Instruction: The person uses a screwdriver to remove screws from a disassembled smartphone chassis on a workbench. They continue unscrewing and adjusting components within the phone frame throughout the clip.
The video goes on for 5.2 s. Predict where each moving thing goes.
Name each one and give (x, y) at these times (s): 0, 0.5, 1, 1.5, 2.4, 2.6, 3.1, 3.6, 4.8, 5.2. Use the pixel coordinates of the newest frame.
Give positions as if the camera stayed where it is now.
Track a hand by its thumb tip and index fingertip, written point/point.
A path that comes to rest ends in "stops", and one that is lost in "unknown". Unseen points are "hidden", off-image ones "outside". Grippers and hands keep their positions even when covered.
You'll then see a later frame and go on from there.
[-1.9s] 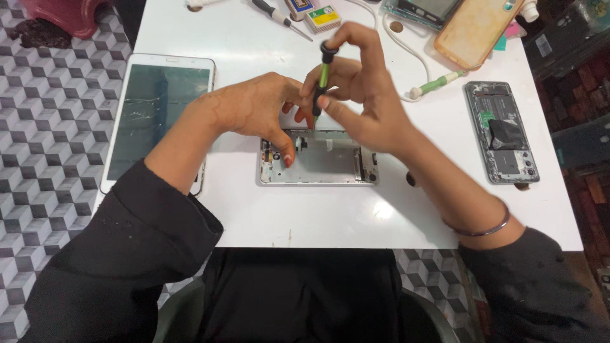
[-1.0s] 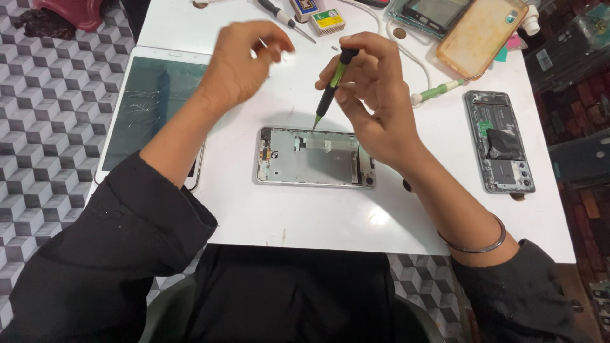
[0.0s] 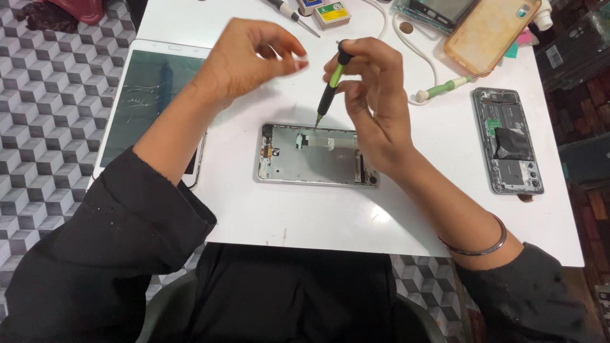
green and black screwdriver: (331, 86) (329, 89) (331, 91) (336, 92) (380, 57) (379, 57) (371, 61) (341, 83) (350, 77) (347, 79)
left hand: (301, 69)/(300, 59) (313, 139)/(307, 121) (316, 140)/(313, 125) (316, 138)/(308, 129) (317, 131)/(310, 133) (318, 130)/(311, 131) (308, 110)/(305, 106) (297, 116)/(298, 109) (264, 67)/(256, 65) (268, 63)/(261, 62)
right hand: (340, 91)/(355, 55) (325, 102)/(347, 53) (336, 98)/(348, 56) (340, 96)/(357, 61) (385, 64)/(427, 27) (385, 65)/(427, 27) (373, 69)/(420, 25) (349, 92)/(358, 45) (359, 85)/(374, 37) (355, 85)/(372, 38)

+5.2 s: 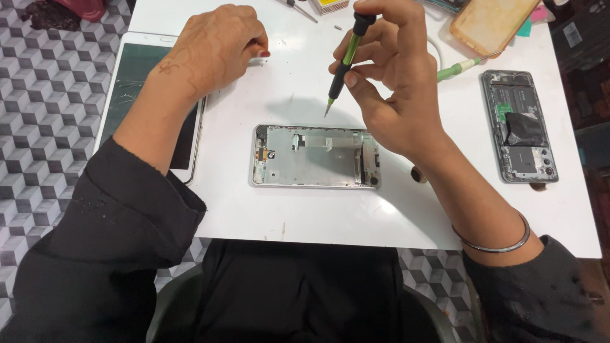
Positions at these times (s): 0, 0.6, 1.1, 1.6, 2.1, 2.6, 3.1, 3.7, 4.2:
green and black screwdriver: (344, 65) (345, 64) (326, 78) (318, 82) (314, 79) (314, 81) (312, 84) (312, 83) (309, 78)
left hand: (264, 51)/(257, 50) (248, 50)/(242, 43) (275, 129)/(261, 106) (278, 148)/(283, 119) (282, 139)/(284, 115) (283, 138)/(294, 106) (281, 136)/(277, 115) (284, 138)/(277, 118) (286, 141)/(282, 119)
right hand: (354, 71)/(368, 18) (355, 72)/(371, 21) (328, 86)/(350, 30) (319, 90)/(337, 35) (318, 89)/(332, 38) (318, 91)/(329, 40) (315, 94)/(323, 45) (316, 97)/(326, 35) (314, 90)/(325, 37)

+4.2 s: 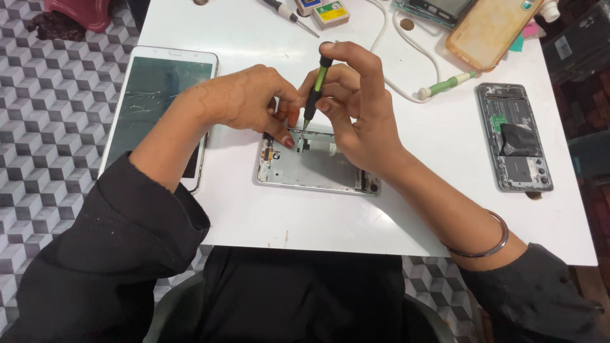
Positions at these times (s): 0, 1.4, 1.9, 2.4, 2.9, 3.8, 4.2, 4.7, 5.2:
left hand: (291, 149)/(288, 128) (293, 147)/(289, 126) (291, 139)/(300, 127) (292, 141)/(301, 129) (292, 139)/(300, 126) (297, 142)/(300, 128) (295, 144)/(305, 129) (296, 143)/(305, 128) (301, 138)/(302, 131)
right hand: (320, 101)/(331, 53) (323, 100)/(338, 63) (325, 101)/(346, 60) (324, 102)/(346, 62) (315, 111)/(337, 58) (314, 114)/(331, 57) (323, 105)/(336, 63) (322, 104)/(341, 61) (322, 103)/(343, 63)

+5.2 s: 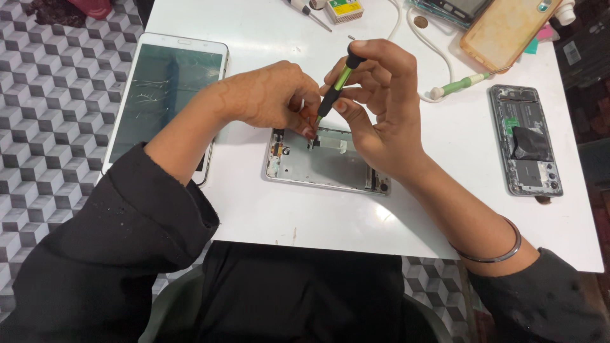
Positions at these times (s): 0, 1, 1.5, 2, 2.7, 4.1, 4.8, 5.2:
green and black screwdriver: (335, 89) (334, 87) (332, 87) (323, 87) (323, 90) (320, 90) (318, 89) (320, 83)
left hand: (310, 134)/(311, 127) (276, 66)/(281, 67) (271, 51)/(271, 50) (282, 61)/(284, 59) (281, 115)/(286, 91) (278, 143)/(277, 123) stops
right hand: (335, 99)/(361, 58) (336, 99)/(359, 53) (327, 102)/(357, 54) (326, 98)/(356, 61) (325, 101)/(355, 63) (324, 103)/(351, 61) (319, 108)/(350, 57) (313, 108)/(358, 44)

